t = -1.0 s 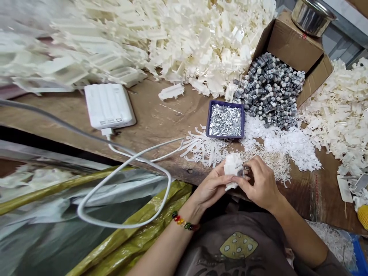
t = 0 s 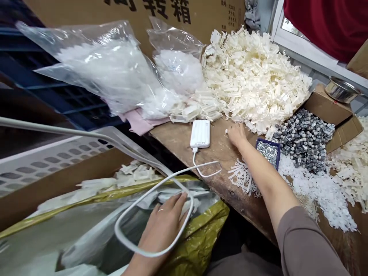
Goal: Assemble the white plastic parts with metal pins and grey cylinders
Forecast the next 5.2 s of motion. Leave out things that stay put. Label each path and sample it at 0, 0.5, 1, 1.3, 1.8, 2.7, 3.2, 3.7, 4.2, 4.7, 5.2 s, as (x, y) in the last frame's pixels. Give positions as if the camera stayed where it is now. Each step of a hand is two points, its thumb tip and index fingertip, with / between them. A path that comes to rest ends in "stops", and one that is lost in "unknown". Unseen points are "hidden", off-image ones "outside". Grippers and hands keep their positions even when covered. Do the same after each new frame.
white plastic housing: (228, 132) (231, 134) (246, 187) (264, 206) (266, 207) (268, 208) (271, 207) stops
right hand: (233, 129)/(230, 129) (241, 135)/(239, 132) (263, 169)/(261, 179) (265, 144)/(262, 144) (271, 157)/(270, 156) (269, 156)/(268, 158) (276, 185)/(277, 186) (277, 197)/(275, 200) (278, 198)/(278, 202) (277, 202)/(275, 205) (279, 175)/(278, 175)

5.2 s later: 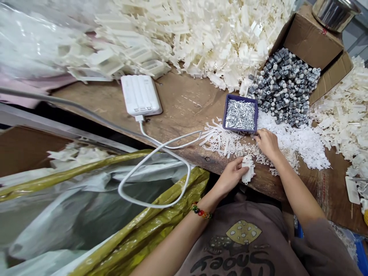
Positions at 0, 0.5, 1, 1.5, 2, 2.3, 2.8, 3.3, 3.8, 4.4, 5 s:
white plastic housing: (248, 169) (247, 167) (249, 169) (258, 170) (257, 169) (257, 169) (258, 169) (257, 169) (270, 171) stops
left hand: (252, 168)/(253, 162) (253, 167)/(253, 162) (254, 169)/(255, 162) (262, 171)/(262, 160) (262, 171)/(264, 160) (262, 170)/(264, 159) (262, 171)/(264, 160) (262, 171)/(264, 161) (274, 172)/(275, 160) (275, 172)/(277, 160) (273, 172)/(277, 158)
right hand: (255, 136)/(255, 137) (256, 160)/(256, 165) (271, 146)/(269, 147) (275, 132)/(274, 134) (264, 163)/(260, 166) (264, 164)/(258, 165) (265, 163)/(260, 165) (266, 163)/(261, 163) (306, 156)/(304, 157) (301, 158)/(301, 158) (281, 166)/(280, 168)

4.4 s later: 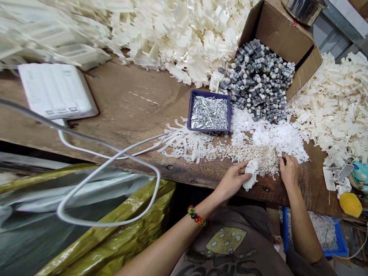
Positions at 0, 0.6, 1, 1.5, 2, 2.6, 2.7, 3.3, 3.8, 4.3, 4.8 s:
white plastic housing: (251, 174) (251, 174) (249, 173) (242, 163) (241, 149) (240, 146) (242, 148) (242, 157) (252, 161) (247, 161) (245, 167)
grey cylinder: hidden hidden hidden hidden (268, 122) (248, 147) (250, 149) hidden hidden hidden hidden
white plastic cover: hidden hidden hidden hidden hidden hidden hidden (315, 137) (268, 156) (251, 160) hidden
left hand: (253, 175)/(256, 162) (251, 175)/(256, 160) (247, 176)/(253, 159) (246, 164)/(247, 150) (245, 153)/(244, 139) (248, 151)/(244, 137) (250, 153)/(245, 140) (249, 158)/(248, 149) (257, 163)/(257, 147) (246, 165)/(248, 147) (245, 176)/(250, 157)
right hand: (281, 157)/(282, 157) (258, 169)/(258, 171) (256, 166)/(257, 167) (258, 112)/(259, 111) (267, 123)/(264, 121) (250, 152)/(245, 149) (252, 153)/(248, 152) (312, 138)/(311, 138) (273, 158)/(271, 152) (247, 165)/(246, 160) (248, 166)/(250, 168)

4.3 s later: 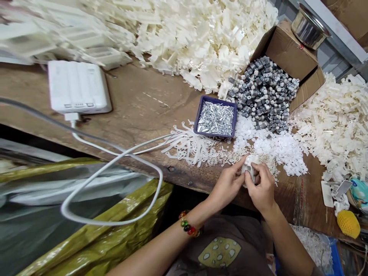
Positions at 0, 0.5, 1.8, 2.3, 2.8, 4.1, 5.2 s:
white plastic housing: (249, 169) (246, 175) (227, 173) (195, 170) hidden hidden hidden
left hand: (248, 173)/(251, 156) (247, 184)/(252, 165) (226, 181)/(235, 164) (195, 183)/(198, 159) (95, 206)/(104, 186) (228, 175)/(232, 172) (232, 177)/(236, 173)
right hand: (249, 174)/(249, 168) (250, 174)/(251, 176) (227, 176)/(235, 173) (225, 141)/(225, 149) (218, 88)/(220, 91) (219, 118)/(224, 124) (233, 168)/(234, 172)

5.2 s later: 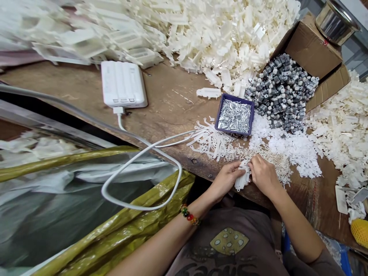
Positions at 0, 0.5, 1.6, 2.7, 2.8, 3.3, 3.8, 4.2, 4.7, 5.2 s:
white plastic housing: (243, 176) (243, 176) (242, 174) (243, 173) (243, 174) (251, 174) (254, 173) (254, 173) (254, 173) (259, 161)
grey cylinder: hidden hidden hidden hidden hidden hidden hidden hidden (287, 135) (271, 155)
left hand: (248, 172)/(251, 168) (248, 172)/(249, 170) (249, 171)/(246, 171) (250, 171)/(251, 164) (250, 171)/(251, 163) (256, 175)/(256, 162) (259, 173)/(259, 163) (260, 173)/(259, 162) (260, 173)/(259, 163) (265, 165)/(261, 155)
right hand: (249, 163)/(249, 167) (249, 165)/(250, 168) (248, 166)/(249, 171) (251, 164)/(250, 167) (250, 167)/(248, 169) (268, 134)/(267, 135) (263, 163)/(264, 164) (262, 164)/(261, 166) (282, 140)/(279, 141) (268, 152)/(268, 152)

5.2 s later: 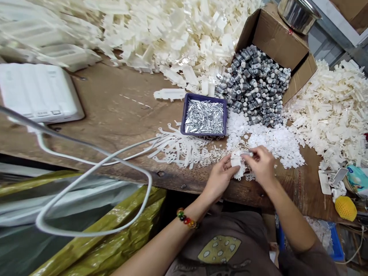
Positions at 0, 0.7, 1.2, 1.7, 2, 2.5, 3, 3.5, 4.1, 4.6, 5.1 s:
white plastic housing: (237, 163) (248, 172) (252, 174) (246, 174) (239, 167) (240, 162) (242, 162) (240, 160) (237, 161) (238, 166) (237, 173)
white plastic cover: hidden hidden hidden hidden hidden hidden (301, 127) (244, 160) (240, 161) hidden hidden
left hand: (243, 166)/(240, 156) (253, 175)/(251, 164) (256, 177)/(256, 161) (249, 175)/(252, 159) (243, 169)/(245, 155) (244, 165)/(243, 150) (246, 166)/(246, 152) (243, 165)/(244, 146) (234, 165)/(236, 147) (240, 172)/(240, 155) (241, 181)/(242, 160)
right hand: (247, 152)/(248, 152) (279, 156)/(276, 157) (262, 161)/(262, 162) (249, 169)/(244, 169) (264, 127)/(257, 123) (264, 123)/(263, 120) (298, 130)/(298, 123) (251, 174)/(235, 169) (246, 183)/(232, 173) (245, 171)/(245, 159) (240, 170)/(246, 172)

